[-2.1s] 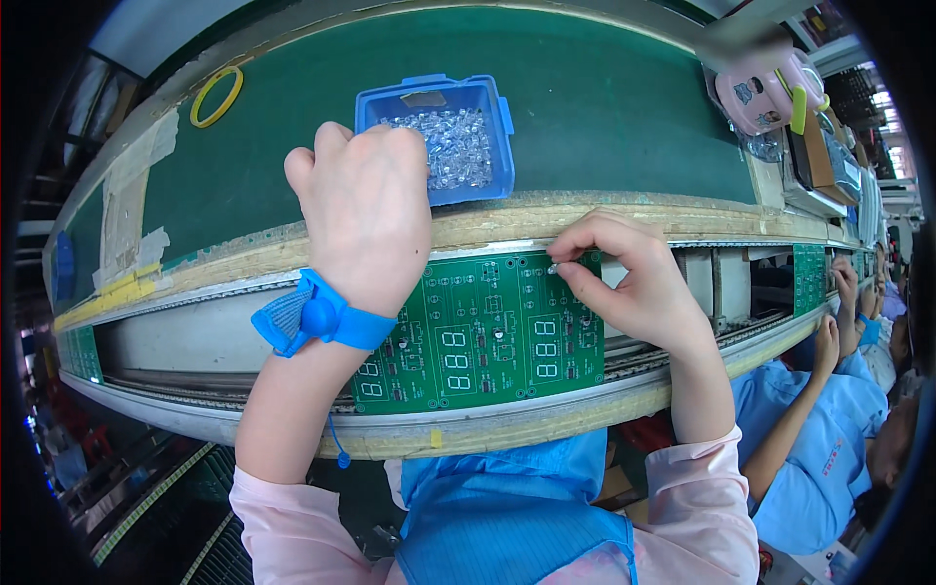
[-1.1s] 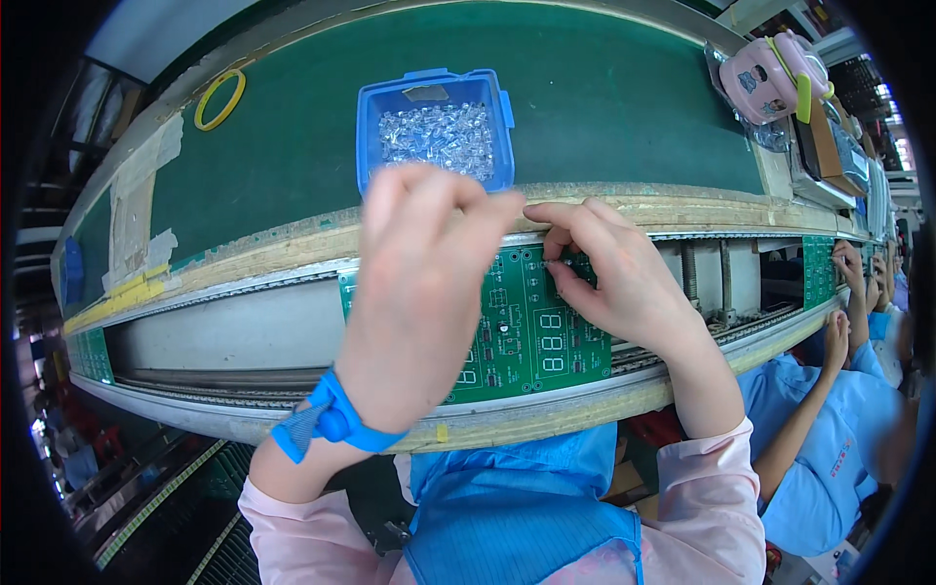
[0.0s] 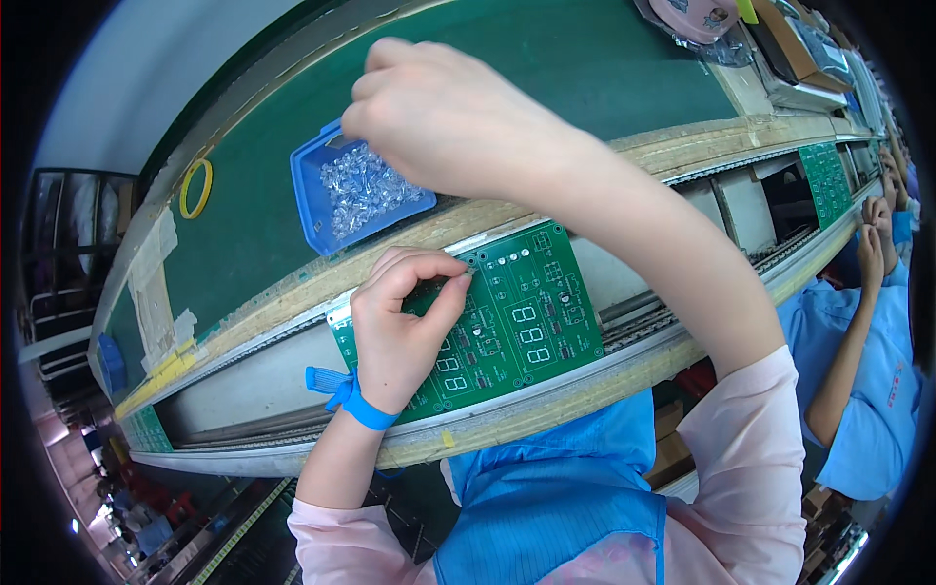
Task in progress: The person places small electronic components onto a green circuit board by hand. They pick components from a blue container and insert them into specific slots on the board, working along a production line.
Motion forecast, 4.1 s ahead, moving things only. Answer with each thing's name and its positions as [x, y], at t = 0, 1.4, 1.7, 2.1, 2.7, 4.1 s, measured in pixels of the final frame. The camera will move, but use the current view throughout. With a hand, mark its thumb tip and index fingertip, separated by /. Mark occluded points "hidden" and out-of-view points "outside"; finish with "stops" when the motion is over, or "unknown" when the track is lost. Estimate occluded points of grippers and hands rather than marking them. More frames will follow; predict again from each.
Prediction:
small clear LED: [471, 271] [496, 263] [547, 245] [547, 245] [547, 245] hidden
small clear LED: hidden hidden [528, 227] [572, 261] [569, 257] [559, 249]
left hand: [460, 282]/[456, 273] [480, 281]/[477, 265] [458, 313]/[437, 261] [411, 188]/[396, 167] [349, 176]/[345, 170] [480, 289]/[482, 270]
right hand: [392, 141]/[384, 132] [460, 174]/[446, 159] [547, 213]/[537, 211] [581, 260]/[571, 254] [578, 262]/[582, 257] [579, 257]/[571, 246]

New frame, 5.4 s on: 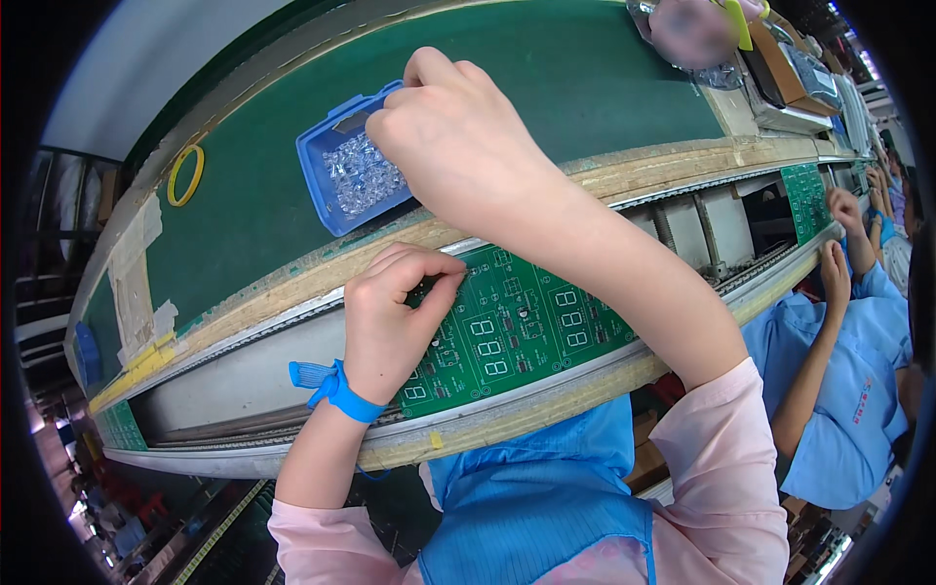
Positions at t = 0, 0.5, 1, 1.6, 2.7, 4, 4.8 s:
left hand: [450, 278]/[453, 268] [446, 281]/[438, 262] [456, 289]/[454, 280] [446, 289]/[446, 281] [374, 219]/[365, 205] [430, 277]/[442, 256] [443, 277]/[441, 261]
right hand: [414, 149]/[404, 142] [512, 246]/[499, 243] [507, 243]/[498, 237] [502, 245]/[494, 237] [521, 248]/[507, 244] [519, 256]/[525, 251] [518, 256]/[530, 248]

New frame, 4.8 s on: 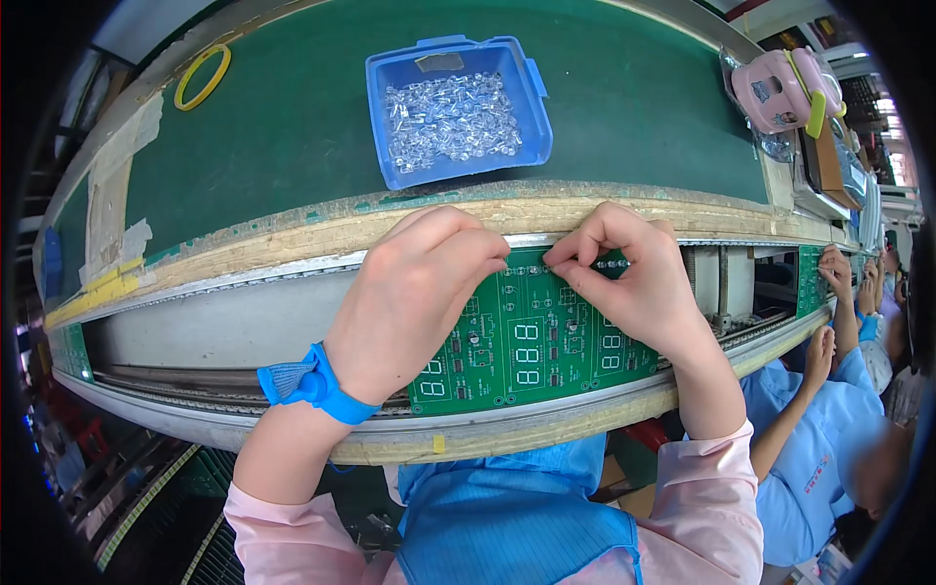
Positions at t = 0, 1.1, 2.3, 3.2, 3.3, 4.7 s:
left hand: [492, 268]/[497, 249] [486, 270]/[497, 257] [476, 281]/[494, 273] [486, 276]/[515, 248] [485, 275]/[515, 243] [451, 184]/[418, 156]
right hand: [569, 264]/[589, 261] [573, 244]/[573, 234] [439, 141]/[439, 133] [591, 195]/[585, 190] [590, 195]/[583, 189] [603, 269]/[587, 252]

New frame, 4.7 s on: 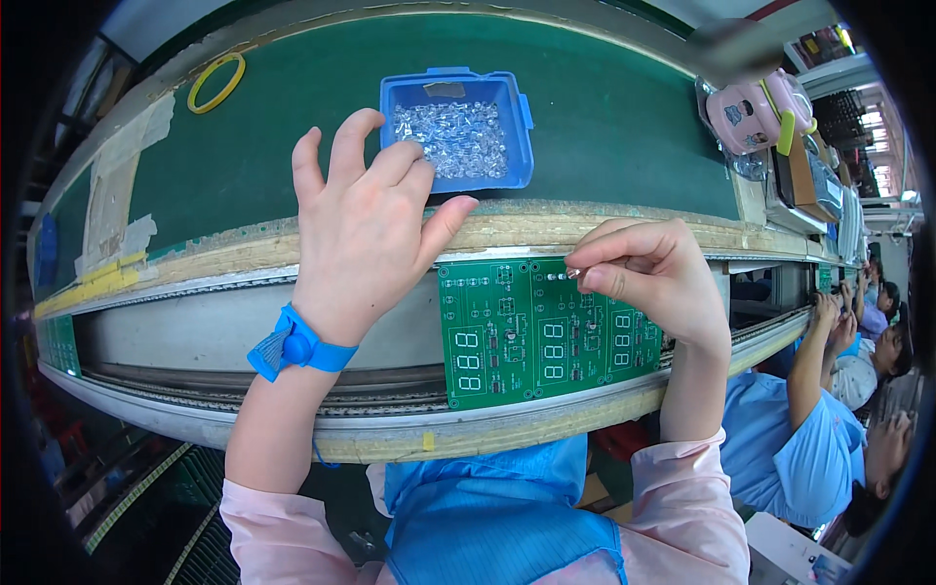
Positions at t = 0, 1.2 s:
left hand: [446, 201]/[417, 175] [426, 192]/[423, 160]
right hand: [581, 277]/[567, 263] [446, 409]/[444, 397]

